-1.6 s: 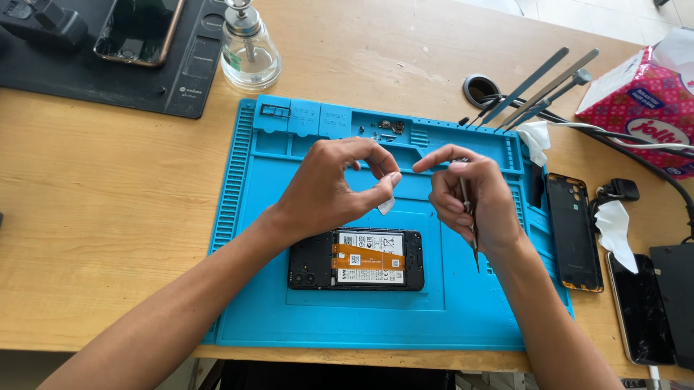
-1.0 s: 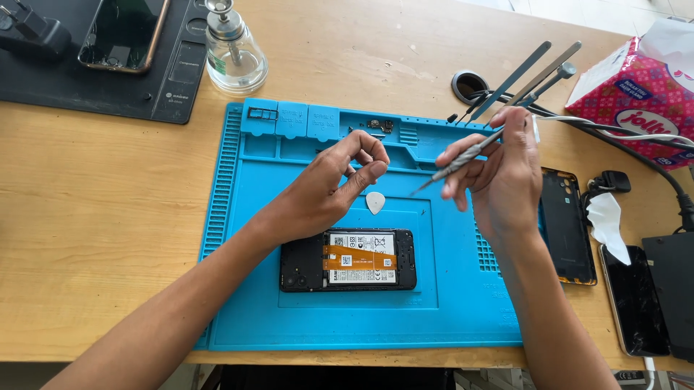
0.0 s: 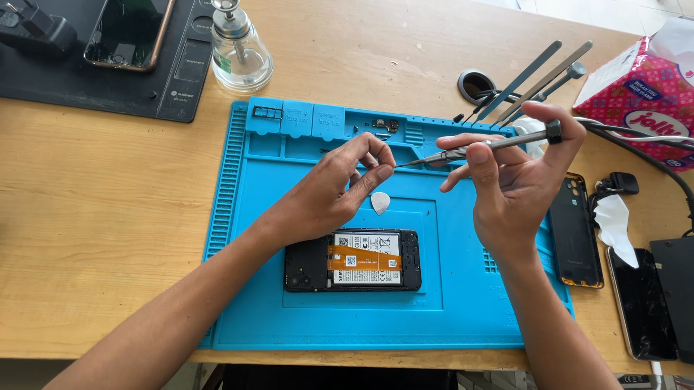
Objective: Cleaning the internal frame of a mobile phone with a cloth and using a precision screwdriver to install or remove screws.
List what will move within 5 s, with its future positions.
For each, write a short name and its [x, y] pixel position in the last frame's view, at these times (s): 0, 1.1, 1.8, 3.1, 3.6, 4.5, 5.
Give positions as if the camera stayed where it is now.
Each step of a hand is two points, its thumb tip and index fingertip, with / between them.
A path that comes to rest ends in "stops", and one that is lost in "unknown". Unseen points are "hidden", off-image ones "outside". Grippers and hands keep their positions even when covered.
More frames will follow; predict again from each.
precision screwdriver: [483, 147] [439, 184] [434, 200] [439, 222] stops
left hand: [390, 174]/[392, 171] [399, 227]/[402, 230] [398, 240]/[394, 233] [388, 244]/[394, 233] stops
right hand: [476, 143]/[522, 120] [420, 197]/[441, 150] [415, 218]/[437, 181] [406, 247]/[410, 185] [408, 245]/[409, 186] [421, 246]/[410, 175] [424, 245]/[405, 193]

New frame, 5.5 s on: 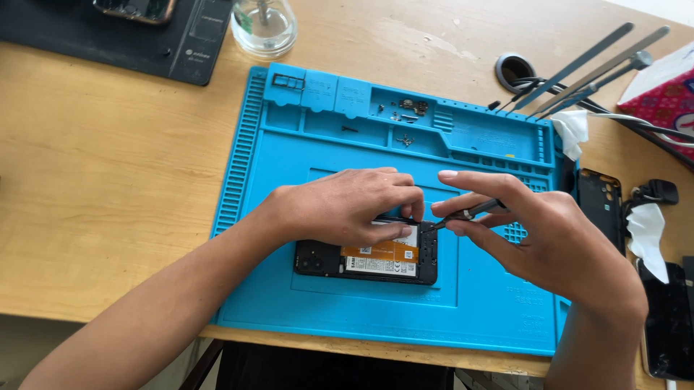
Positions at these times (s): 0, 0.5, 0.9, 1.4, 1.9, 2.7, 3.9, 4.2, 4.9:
precision screwdriver: [468, 213] [472, 215] [507, 121] [454, 147] [444, 143] [489, 163] [441, 244] [440, 238] [445, 217]
opened phone with exposed battery: [367, 249] [367, 249] [367, 249] [367, 249] [367, 249] [366, 249] [349, 245] stops
left hand: [409, 235]/[414, 223] [411, 234]/[415, 222] [410, 233]/[406, 226] [409, 235]/[410, 233] [406, 233]/[420, 231] [391, 294]/[414, 217] [372, 290]/[407, 201] stops
right hand: [462, 233]/[445, 176] [459, 238]/[443, 181] [498, 138]/[478, 115] [431, 146]/[431, 143] [423, 143]/[420, 137] [457, 172]/[462, 170] [429, 251]/[425, 238] [424, 248]/[426, 239] [420, 245]/[432, 247]

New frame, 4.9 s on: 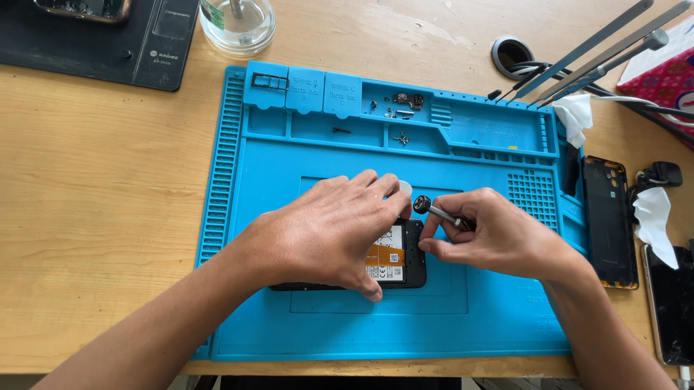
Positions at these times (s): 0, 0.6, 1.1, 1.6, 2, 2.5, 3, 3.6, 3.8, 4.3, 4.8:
precision screwdriver: [448, 217] [439, 234] [447, 241] [451, 248] [446, 269] [448, 266] [454, 259] [457, 262] [456, 261] [460, 253] [459, 256]
left hand: [379, 304]/[408, 197] [380, 302]/[408, 203] [379, 303]/[405, 219] stops
right hand: [423, 248]/[436, 249] [426, 251]/[431, 246] [433, 254]/[431, 254] [435, 258]/[426, 249] [439, 277]/[418, 246] [440, 277]/[418, 244] [442, 266]/[420, 243] [447, 274]/[422, 243] [447, 272]/[421, 243] [447, 261]/[421, 241] [445, 265]/[421, 242]

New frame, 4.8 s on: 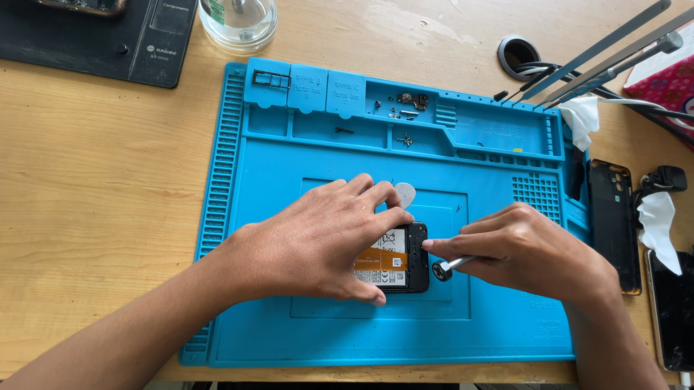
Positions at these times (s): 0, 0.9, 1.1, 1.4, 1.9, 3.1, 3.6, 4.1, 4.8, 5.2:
precision screwdriver: [463, 261] [486, 234] [485, 236] [481, 234] [479, 234] [473, 235] [473, 237] [488, 254] [458, 263] [458, 261]
left hand: [384, 307]/[411, 221] [425, 283]/[435, 226] [422, 254]/[432, 249] [408, 249]/[426, 249] [409, 250]/[424, 249] [280, 309]/[316, 224] [246, 298]/[295, 221] [367, 313]/[405, 205] [374, 309]/[408, 205] [374, 307]/[407, 206]
right hand: [449, 271]/[425, 246] [485, 232]/[459, 232] [481, 233]/[456, 233] [472, 234]/[450, 234] [471, 235]/[447, 233] [471, 255]/[482, 206] [458, 263]/[477, 200] [480, 280]/[499, 261] [507, 330]/[443, 275] [497, 302]/[459, 288]

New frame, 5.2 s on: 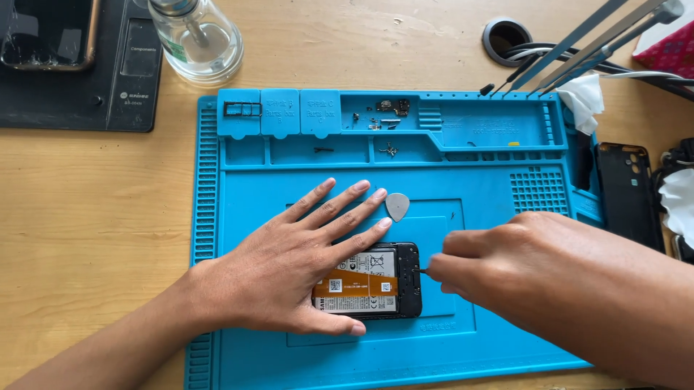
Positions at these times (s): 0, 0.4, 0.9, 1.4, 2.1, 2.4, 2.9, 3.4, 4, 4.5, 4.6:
precision screwdriver: [455, 272] [467, 266] [462, 261] [455, 255] [486, 254] [483, 262] [509, 235] [497, 114] [480, 116] [506, 234] [517, 252]
right hand: [499, 313]/[458, 301] [475, 288]/[441, 261] [477, 318]/[431, 291] [432, 293]/[430, 265] [449, 279]/[443, 254] [444, 286]/[432, 253] [463, 257]/[467, 231] [483, 112]/[474, 109] [462, 118]/[456, 113] [475, 246]/[466, 232] [484, 261]/[480, 249]

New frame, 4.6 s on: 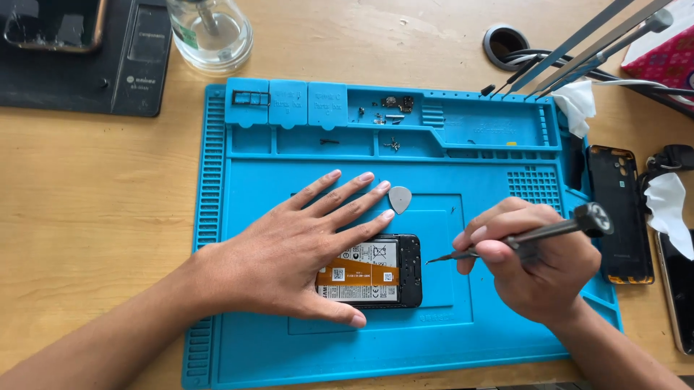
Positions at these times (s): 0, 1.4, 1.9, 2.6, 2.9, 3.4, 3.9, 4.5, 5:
precision screwdriver: [518, 239] [479, 252] [476, 251] [468, 245] [453, 248] [441, 272] [450, 251] [457, 278] [457, 279]
right hand: [487, 248]/[481, 238] [438, 264]/[440, 253] [436, 266]/[439, 254] [426, 271]/[421, 251] [434, 276]/[424, 246] [429, 288]/[412, 264] [439, 267]/[416, 247] [442, 293]/[435, 266] [441, 296]/[450, 267]

